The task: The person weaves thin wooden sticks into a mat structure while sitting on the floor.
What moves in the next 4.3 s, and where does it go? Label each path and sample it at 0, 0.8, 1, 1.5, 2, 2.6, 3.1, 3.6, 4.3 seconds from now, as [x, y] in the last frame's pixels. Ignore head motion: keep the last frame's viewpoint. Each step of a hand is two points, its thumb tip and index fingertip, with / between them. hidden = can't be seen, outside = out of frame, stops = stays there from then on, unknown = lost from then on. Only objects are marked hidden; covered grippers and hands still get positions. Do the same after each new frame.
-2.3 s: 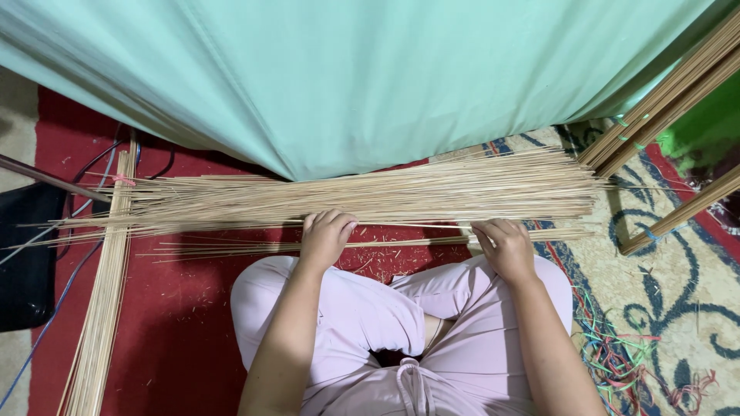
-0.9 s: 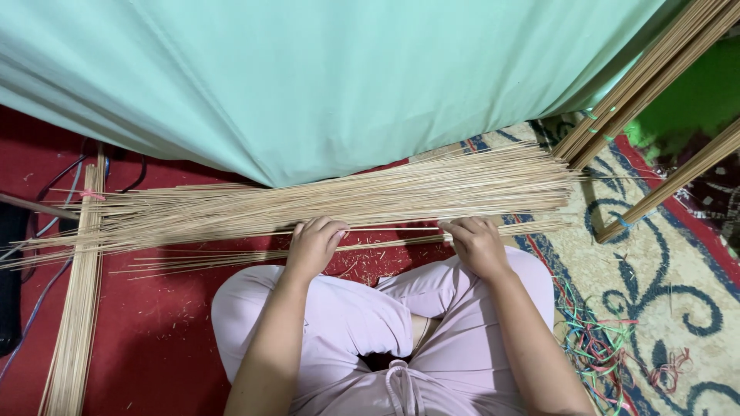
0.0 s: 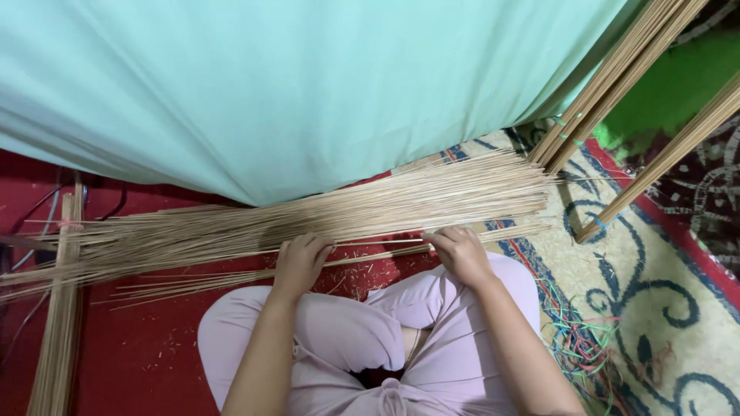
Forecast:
thin wooden stick: [368, 243] [365, 240] [366, 242] [368, 242] [355, 236] [359, 236] [366, 236] [370, 237] [385, 231]
left hand: [330, 247]/[333, 244] [326, 248]/[328, 243] [326, 248]/[328, 243] [333, 247]/[333, 243] [314, 243]/[314, 240] [316, 242]/[316, 240] [319, 241]/[319, 239] [312, 240]/[311, 238] [306, 241]/[304, 239]
right hand: [434, 244]/[426, 237] [429, 241]/[425, 236] [428, 242]/[425, 238] [422, 244]/[414, 239] [444, 230]/[441, 227] stops

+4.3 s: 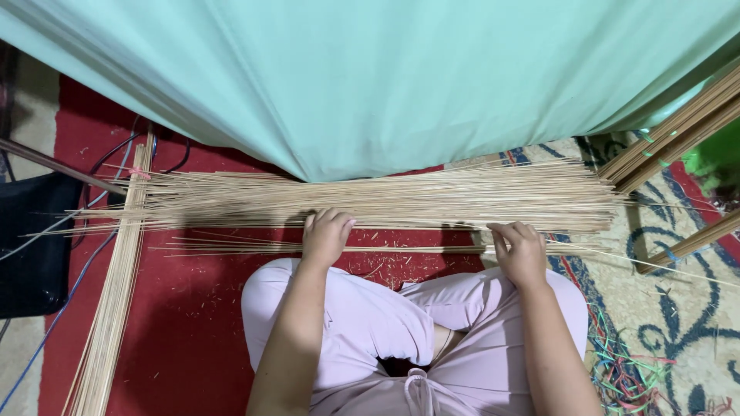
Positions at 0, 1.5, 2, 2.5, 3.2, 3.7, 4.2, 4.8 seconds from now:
thin wooden stick: [434, 228] [401, 220] [401, 244] hidden hidden hidden hidden hidden
small bunch of thin wooden sticks: hidden hidden hidden hidden [400, 209] [401, 212] [384, 248] [388, 245]
left hand: [352, 225]/[351, 222] [322, 226]/[319, 229] [330, 236]/[330, 233] [338, 222]/[337, 219] [346, 214]/[345, 211] [367, 217]/[368, 211] [408, 250]/[403, 248] [394, 240]/[389, 237]
right hand: [495, 235]/[491, 230] [490, 226]/[483, 221] [489, 248]/[486, 245] [493, 221]/[494, 214] [481, 217]/[481, 211] [474, 218]/[474, 216] [415, 250]/[414, 247] [418, 247]/[417, 245]

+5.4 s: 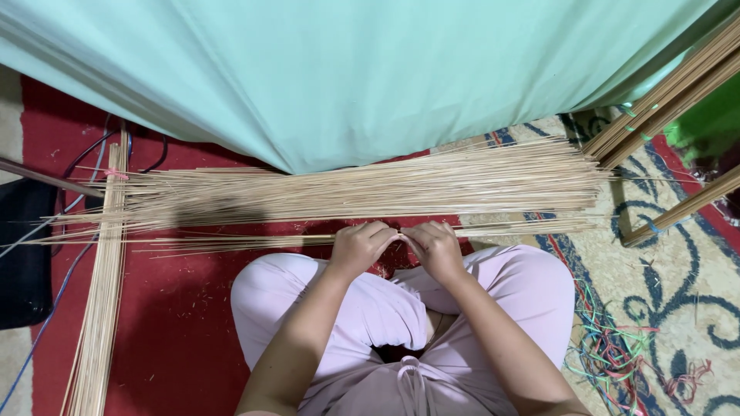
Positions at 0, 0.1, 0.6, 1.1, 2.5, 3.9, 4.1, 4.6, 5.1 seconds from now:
small bunch of thin wooden sticks: [376, 235] [376, 234] [379, 235] [380, 232] [386, 234] [390, 223] stops
left hand: [398, 234]/[395, 234] [395, 234]/[392, 235] [387, 236]/[384, 233] [392, 232]/[388, 229] [405, 240]/[399, 237] [386, 227]/[381, 221] stops
right hand: [405, 238]/[404, 233] [403, 238]/[402, 235] [408, 237]/[408, 234] [408, 237]/[407, 235] [408, 237]/[407, 234] [469, 226]/[468, 220] [468, 228]/[467, 223] stops

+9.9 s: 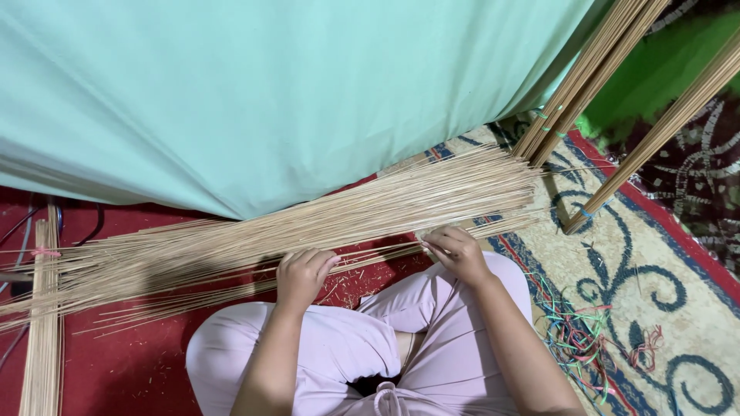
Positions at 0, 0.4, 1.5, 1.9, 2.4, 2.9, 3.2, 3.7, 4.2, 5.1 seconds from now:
right hand: [424, 242]/[421, 239] [415, 245]/[412, 241] [413, 245]/[408, 242] stops

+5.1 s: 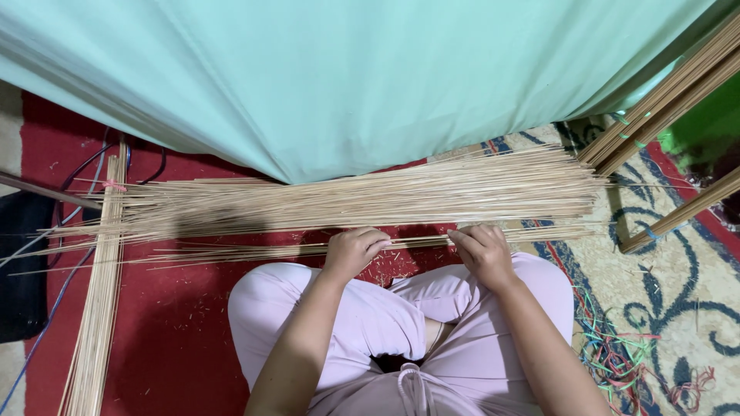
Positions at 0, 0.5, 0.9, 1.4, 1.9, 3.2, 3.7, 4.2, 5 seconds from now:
left hand: [388, 242]/[388, 239] [387, 241]/[383, 241] [381, 236]/[378, 231] [393, 243]/[391, 241] [379, 231]/[372, 238] [381, 233]/[377, 235] [397, 245]/[396, 243] [401, 250]/[396, 246] [403, 258]/[398, 242]
right hand: [456, 239]/[451, 236] [453, 240]/[450, 238] [453, 241]/[448, 239] [454, 240]/[450, 236] [449, 241]/[444, 240] [449, 243]/[442, 244] [446, 244]/[440, 245] [444, 246]/[440, 247] [439, 250]/[434, 248]

